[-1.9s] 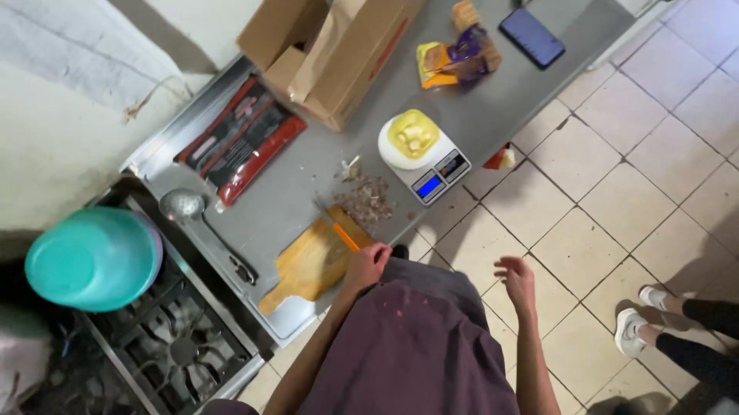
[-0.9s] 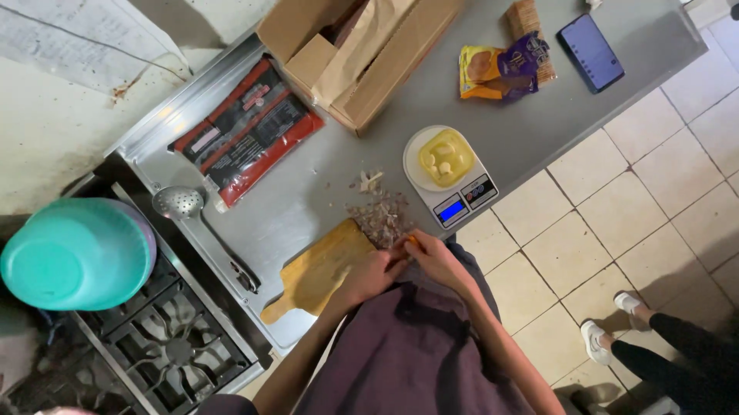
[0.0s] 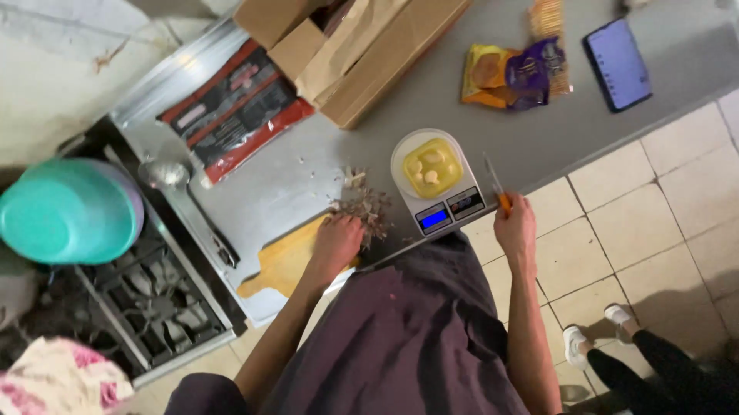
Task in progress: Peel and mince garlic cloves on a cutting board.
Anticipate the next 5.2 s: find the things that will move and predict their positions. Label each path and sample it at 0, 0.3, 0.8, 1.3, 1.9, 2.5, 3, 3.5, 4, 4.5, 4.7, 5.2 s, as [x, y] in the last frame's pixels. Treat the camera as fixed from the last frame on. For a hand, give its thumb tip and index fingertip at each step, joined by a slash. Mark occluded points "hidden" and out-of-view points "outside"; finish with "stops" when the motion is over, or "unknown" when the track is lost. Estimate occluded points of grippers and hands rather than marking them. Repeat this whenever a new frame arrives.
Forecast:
orange-handled knife: [499, 190] [497, 155] [492, 140] stops
garlic bulb: [634, 3] [634, 3] [636, 28] [598, 41] [568, 46] [553, 47] [333, 259] [263, 283] [254, 259] [255, 228] [260, 209] [249, 205]
left hand: [363, 230]/[356, 230] [359, 251]/[346, 227] [363, 275]/[354, 255] [330, 269]/[326, 253] [309, 260]/[306, 247] [331, 256]/[330, 244] [312, 254]/[336, 236] [268, 276]/[282, 264] [273, 250]/[271, 249] [258, 219]/[264, 221] [260, 202]/[263, 201] [269, 195]/[281, 198]
right hand: [505, 208]/[507, 195] [507, 178]/[507, 154] [616, 32]/[660, 17] [635, 25]/[637, 14] [578, 55]/[592, 14] [556, 71]/[554, 35] [336, 270]/[341, 237] [274, 285]/[276, 266] [284, 247]/[287, 247] [289, 212]/[282, 214] [295, 199]/[295, 195] [257, 201]/[256, 187]

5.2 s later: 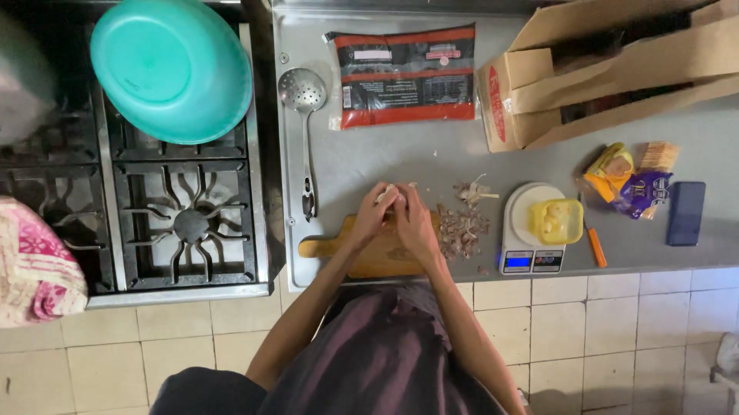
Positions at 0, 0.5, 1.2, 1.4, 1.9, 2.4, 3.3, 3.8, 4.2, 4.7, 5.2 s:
garlic bulb: [389, 195] [384, 204] [391, 212] [400, 205] [403, 201] [407, 210] [402, 201] [421, 191] [408, 208] [404, 211] [423, 215]
left hand: [393, 190]/[396, 197] [391, 194]/[388, 211] [393, 204]/[388, 216] [396, 200]/[390, 213] [393, 195]/[390, 207] [420, 209]/[405, 201] [413, 200]/[408, 205] [427, 191]/[428, 195] [417, 213]/[414, 214] [410, 211]/[408, 211] [437, 224]/[434, 214]
right hand: [399, 196]/[402, 181] [393, 207]/[395, 207] [406, 211]/[397, 214] [411, 207]/[401, 211] [417, 199]/[401, 206] [415, 215]/[411, 201] [415, 206]/[404, 201] [443, 196]/[428, 205] [432, 211]/[415, 216] [419, 219]/[407, 216] [446, 226]/[446, 219]

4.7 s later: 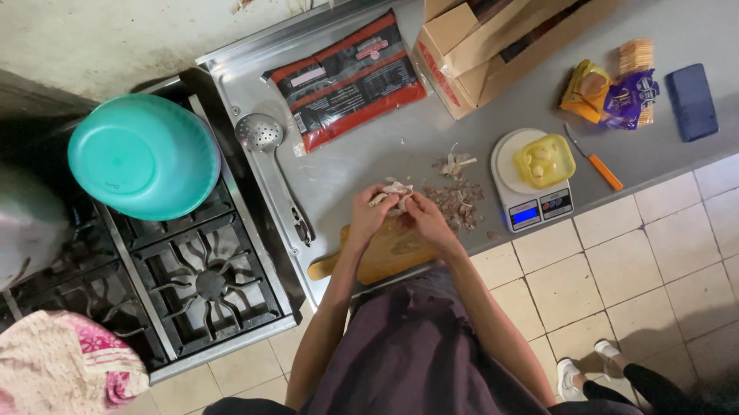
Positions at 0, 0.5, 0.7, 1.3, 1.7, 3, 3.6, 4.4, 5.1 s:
garlic bulb: [391, 197] [410, 193] [413, 197] [404, 199] [406, 206] [409, 200] [415, 139] [411, 145] [411, 145]
left hand: [394, 194]/[394, 195] [424, 196]/[419, 188] [426, 197]/[416, 185] [407, 188]/[409, 193] [417, 195]/[412, 200] [426, 199]/[425, 194] [419, 157]/[425, 134] [439, 197]/[436, 201] [414, 227]/[412, 223]
right hand: [407, 198]/[396, 200] [434, 195]/[432, 188] [442, 190]/[440, 189] [411, 207]/[414, 201] [415, 215]/[416, 209] [451, 198]/[439, 212] [458, 203]/[452, 202] [463, 208]/[449, 211] [422, 236]/[420, 222]

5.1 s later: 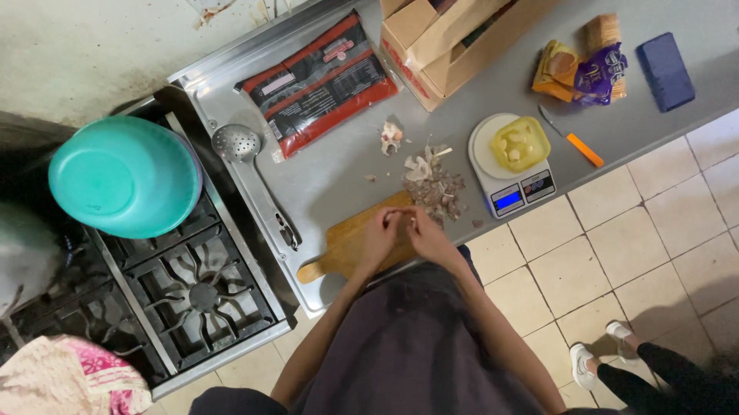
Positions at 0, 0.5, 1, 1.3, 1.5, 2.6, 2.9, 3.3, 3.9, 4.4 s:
orange-handled knife: [570, 137] [570, 137] [570, 137] [565, 130] [580, 145] [409, 242] [400, 234] [407, 239] [414, 239] [414, 241]
garlic clove: hidden [386, 235] [386, 232] [385, 230] [383, 233] [388, 224] [386, 222] [393, 227] [389, 223] [400, 216]
left hand: [401, 216]/[400, 212] [360, 232]/[359, 217] [396, 233]/[394, 228] [389, 233]/[384, 232] [389, 234]/[384, 232] [389, 233]/[389, 223] [387, 233]/[388, 223] [393, 234]/[392, 225] [392, 223]/[385, 220] [381, 226]/[374, 207]
right hand: [410, 224]/[407, 211] [390, 234]/[388, 227] [566, 163]/[570, 149] [577, 158]/[581, 140] [589, 176]/[594, 159] [419, 260]/[427, 259] [412, 252]/[417, 248] [419, 260]/[422, 253] [427, 260]/[430, 254] [426, 263]/[428, 250]

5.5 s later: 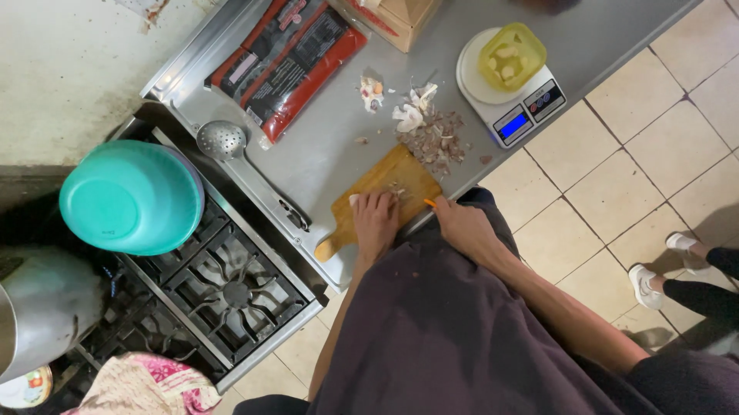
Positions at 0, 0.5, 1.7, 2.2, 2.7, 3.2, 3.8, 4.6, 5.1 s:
orange-handled knife: [423, 199] [421, 206] [428, 199] [441, 176] [423, 181] [407, 181] [406, 182] [395, 178] [394, 177]
left hand: [397, 203]/[392, 195] [396, 201]/[393, 195] [385, 201]/[377, 186] [389, 206]/[387, 189] [391, 191]/[387, 184] [394, 194]/[398, 182] [388, 192]/[394, 179] [392, 191]/[392, 178] [389, 187]/[389, 175]
right hand: [435, 211]/[445, 209] [437, 222]/[444, 216] [446, 216]/[446, 207] [452, 190]/[457, 185] [437, 193]/[440, 186] [408, 198]/[418, 187] [401, 196]/[420, 190] stops

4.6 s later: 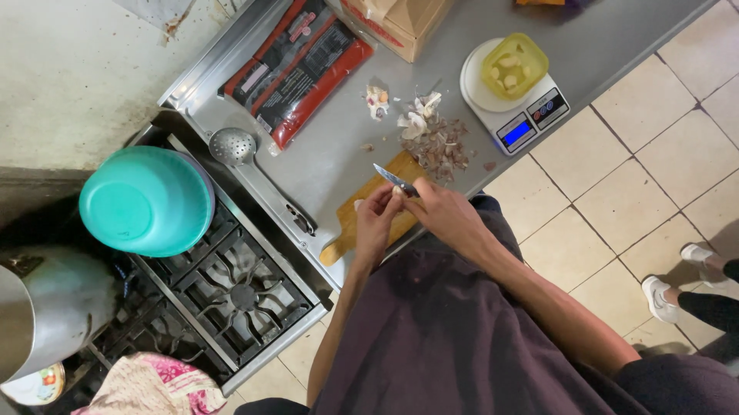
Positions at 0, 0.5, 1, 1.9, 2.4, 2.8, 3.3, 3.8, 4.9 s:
orange-handled knife: [401, 183] [399, 182] [403, 187] [406, 194] [406, 188] [429, 160] [444, 142] [413, 174] [406, 183]
garlic clove: [397, 191] [393, 187] [394, 190] [395, 197] [398, 195] [385, 182] [387, 184] [394, 183] [394, 187]
left hand: [398, 196]/[398, 183] [394, 192]/[396, 181] [393, 193]/[396, 178] [398, 204]/[400, 187] [396, 202]/[397, 184] [383, 189]/[383, 176] [384, 188]/[387, 175] [389, 187]/[396, 173] [397, 198]/[388, 173]
right hand: [403, 201]/[424, 197] [401, 198]/[420, 195] [407, 198]/[426, 199] [404, 204]/[409, 204] [411, 195]/[420, 208] [422, 166]/[429, 169] [440, 157]/[448, 154] [398, 188]/[417, 183] [403, 192]/[422, 198]

